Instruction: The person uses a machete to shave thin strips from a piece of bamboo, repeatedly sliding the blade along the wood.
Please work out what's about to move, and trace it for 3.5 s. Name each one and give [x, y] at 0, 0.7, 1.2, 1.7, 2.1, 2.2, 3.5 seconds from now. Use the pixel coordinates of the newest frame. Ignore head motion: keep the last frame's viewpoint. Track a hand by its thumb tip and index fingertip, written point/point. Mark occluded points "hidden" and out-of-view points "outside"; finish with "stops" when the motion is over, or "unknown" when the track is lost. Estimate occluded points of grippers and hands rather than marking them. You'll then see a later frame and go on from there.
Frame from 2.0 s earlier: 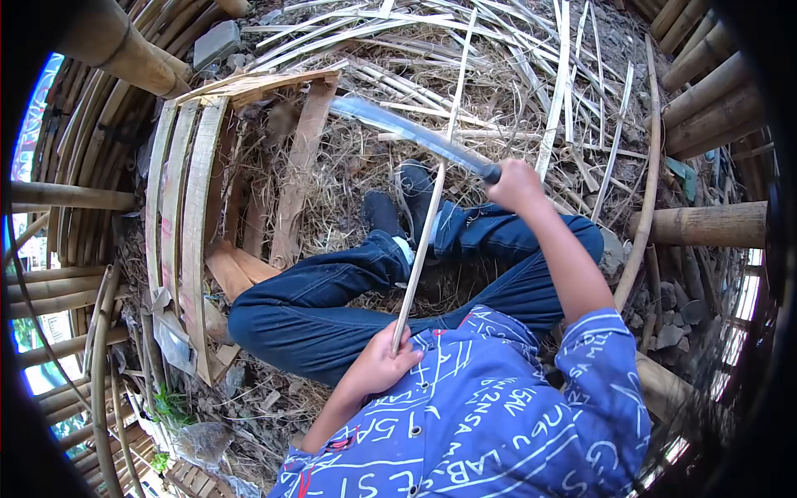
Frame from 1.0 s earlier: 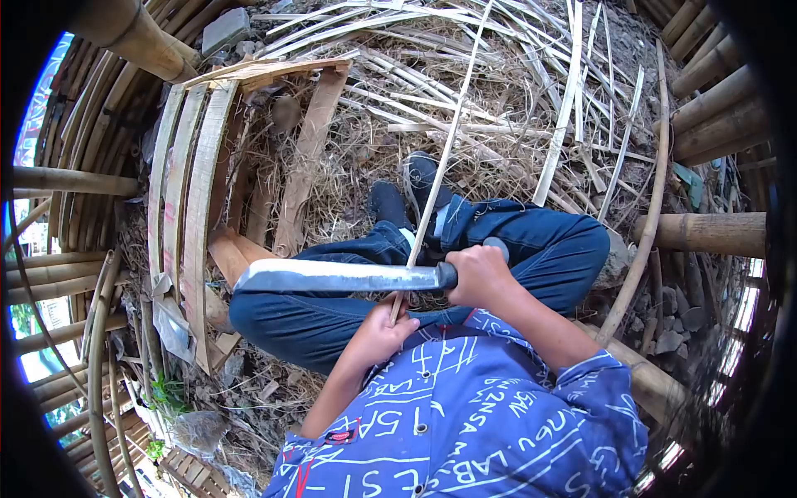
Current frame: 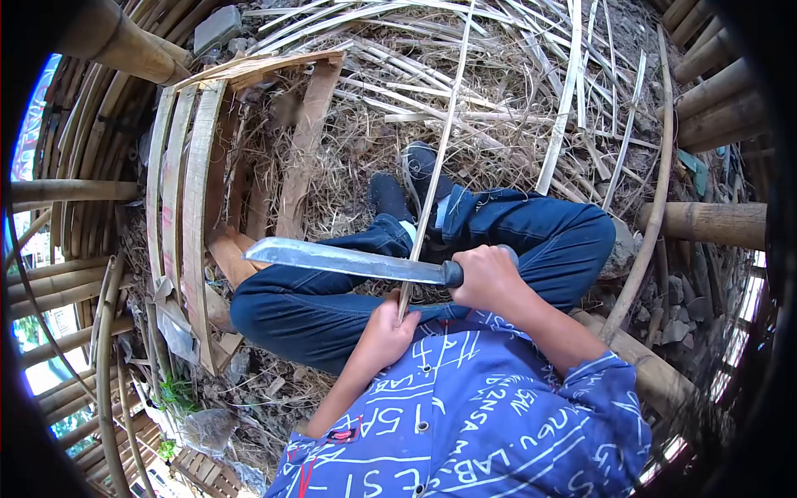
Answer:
machete: [380, 266] [393, 176] [430, 98] [388, 180] [422, 126] [456, 86] [480, 85]
long bamboo strip: [441, 156] [434, 153] [441, 162] [434, 149] [432, 162] [431, 172] [402, 173]
left hand: [418, 308]/[409, 301] [409, 314]/[399, 313] [412, 330]/[402, 327] [409, 308]/[398, 303] [399, 343]/[391, 339] [395, 361]/[388, 355] [337, 385]/[327, 380]
right hand: [458, 283]/[463, 273] [471, 201]/[473, 190] [489, 132]/[493, 124] [460, 212]/[467, 206] [485, 163]/[491, 156] [505, 128]/[518, 123] [526, 127]/[533, 127]

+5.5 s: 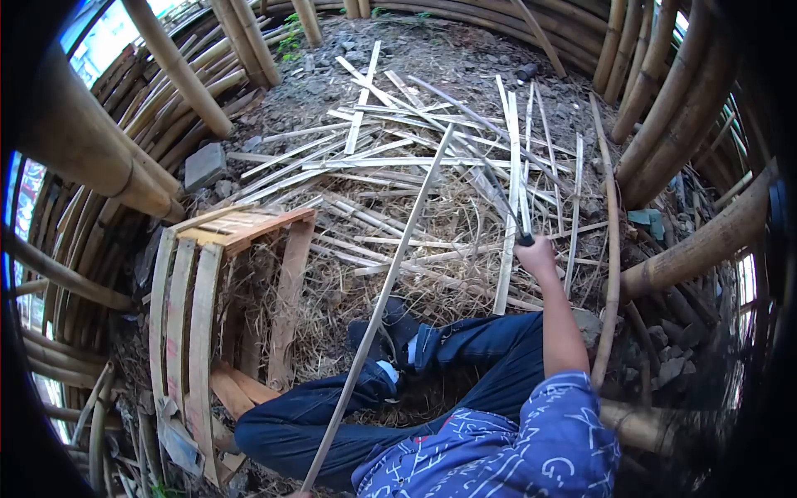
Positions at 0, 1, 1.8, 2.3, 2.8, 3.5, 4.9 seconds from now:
machete: [501, 197] [483, 292] [516, 254] [587, 233] [509, 276] [356, 395] [347, 426]
long bamboo strip: [389, 284] [385, 301] [396, 292] [392, 298] [391, 295] [396, 315] [397, 323]
left hand: [313, 489]/[314, 495] [351, 443]/[376, 410] [372, 439]/[380, 412] [375, 443]/[379, 415] [389, 431]/[377, 421] [403, 453]/[385, 443] [409, 457]/[389, 448]
right hand: [512, 249]/[514, 255] [465, 326]/[467, 334] [502, 270]/[505, 279] [609, 212]/[612, 209] [497, 313]/[508, 312] [420, 397]/[428, 385] [417, 427]/[421, 417]

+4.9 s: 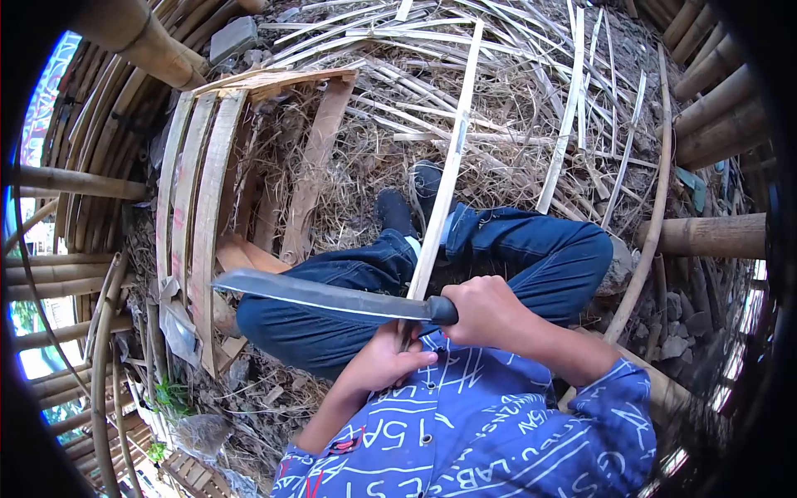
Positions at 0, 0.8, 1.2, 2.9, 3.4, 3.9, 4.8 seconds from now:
machete: [367, 304] [436, 133] [462, 107] [461, 97] hidden hidden [333, 260]
long bamboo strip: [448, 181] [437, 191] [432, 172] [421, 175] hidden hidden [430, 148]
left hand: [435, 353]/[414, 337] [421, 375]/[400, 355] [404, 366]/[383, 347] [346, 434]/[345, 400] unknown
right hand: [450, 315]/[456, 303] [499, 168]/[506, 160] [504, 157]/[514, 154] [500, 123]/[507, 118] unknown

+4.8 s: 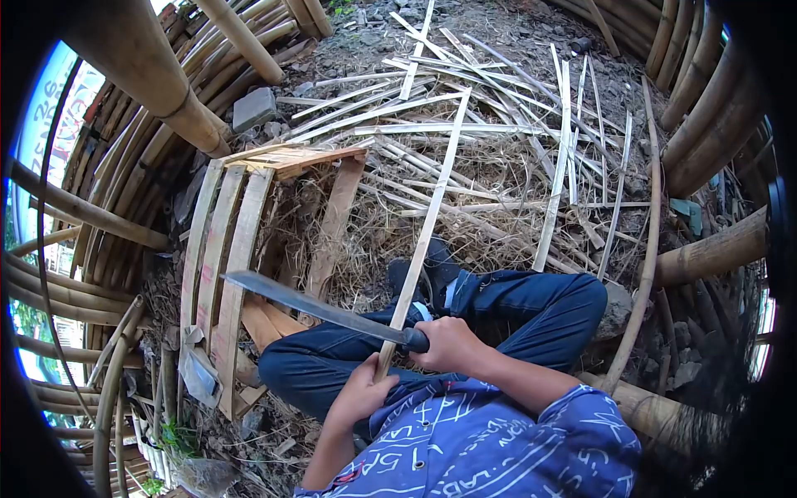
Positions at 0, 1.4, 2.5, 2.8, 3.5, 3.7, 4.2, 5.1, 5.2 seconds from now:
machete: [349, 320] [461, 173] [388, 320] [413, 262] [432, 191] [458, 172] [380, 277] [423, 227] [426, 211]
long bamboo strip: [430, 224] [421, 253] [431, 251] [431, 252] [429, 256] [424, 268] [427, 230] [426, 272] [427, 277]
left hand: [400, 376]/[390, 359] [370, 419]/[365, 403] [412, 392]/[399, 391] [411, 392]/[398, 391] [393, 418]/[378, 414] [377, 437]/[362, 434] [384, 400]/[366, 398] [369, 449]/[360, 445] [369, 453]/[361, 449]
right hand: [412, 350]/[420, 340] [488, 210]/[496, 209] [446, 333]/[453, 321] [468, 277]/[477, 268] [479, 215]/[485, 208] [498, 197]/[505, 192] [444, 310]/[449, 303] [475, 240]/[481, 232] [475, 231]/[481, 223]

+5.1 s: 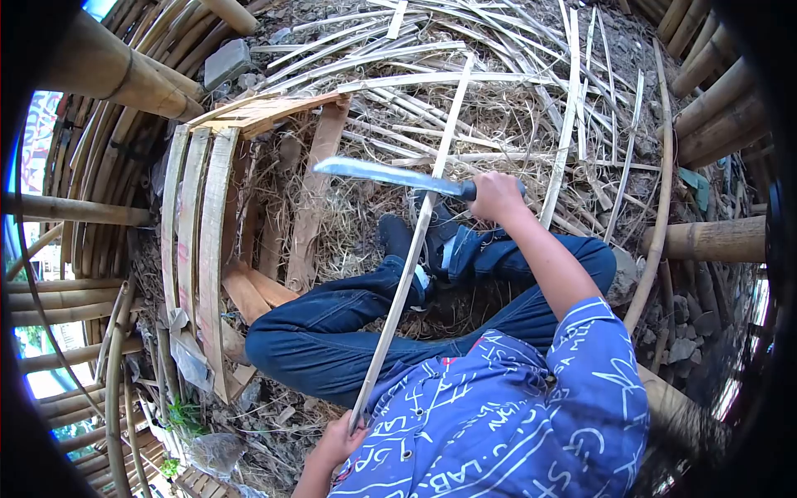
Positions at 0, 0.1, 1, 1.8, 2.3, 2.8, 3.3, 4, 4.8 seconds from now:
machete: [417, 181] [420, 162] [580, 102] [356, 286] [376, 301] [427, 166] [464, 126] [365, 317] [414, 162]
long bamboo strip: [421, 230] [421, 236] [397, 231] [426, 187] [432, 196] [427, 214] [414, 228] [427, 182] [417, 204]
left hand: [367, 427]/[358, 422] [367, 431]/[359, 427] [345, 442]/[332, 442] [415, 352]/[405, 339] [422, 347]/[413, 345] [410, 378]/[401, 376] [367, 413]/[354, 408] [421, 349]/[412, 339] [403, 373]/[388, 365]
right hand: [477, 197]/[483, 187] [477, 186]/[483, 177] [595, 150]/[604, 157] [433, 316]/[441, 302] [448, 305]/[456, 292] [486, 202]/[496, 193] [505, 171]/[516, 169] [447, 320]/[451, 304] [473, 182]/[477, 172]

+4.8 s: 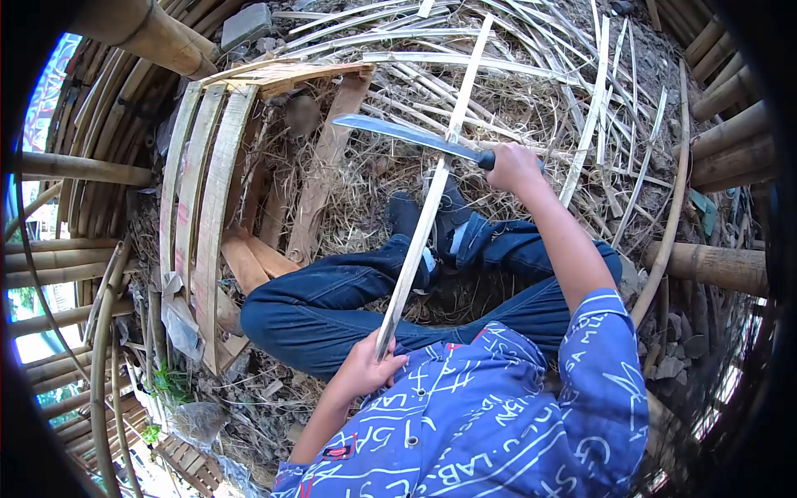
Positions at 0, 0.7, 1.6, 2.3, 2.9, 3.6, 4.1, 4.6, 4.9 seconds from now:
machete: [436, 142] [426, 141] [453, 148] [422, 208] [389, 273] [502, 109] [412, 210] [436, 181] [435, 178]
long bamboo strip: [438, 184] [421, 183] [435, 187] [452, 190] [443, 200] [438, 217] [438, 194] [431, 204] [430, 203]
left hand: [406, 357]/[391, 348] [383, 362]/[371, 357] [365, 359]/[366, 369] [411, 358]/[398, 356] [410, 367]/[392, 359] [380, 402]/[367, 394] [366, 356]/[359, 364] [350, 363]/[346, 368] [351, 362]/[347, 366]
right hand: [494, 170]/[499, 161] [481, 166]/[485, 158] [503, 189]/[510, 183] unknown

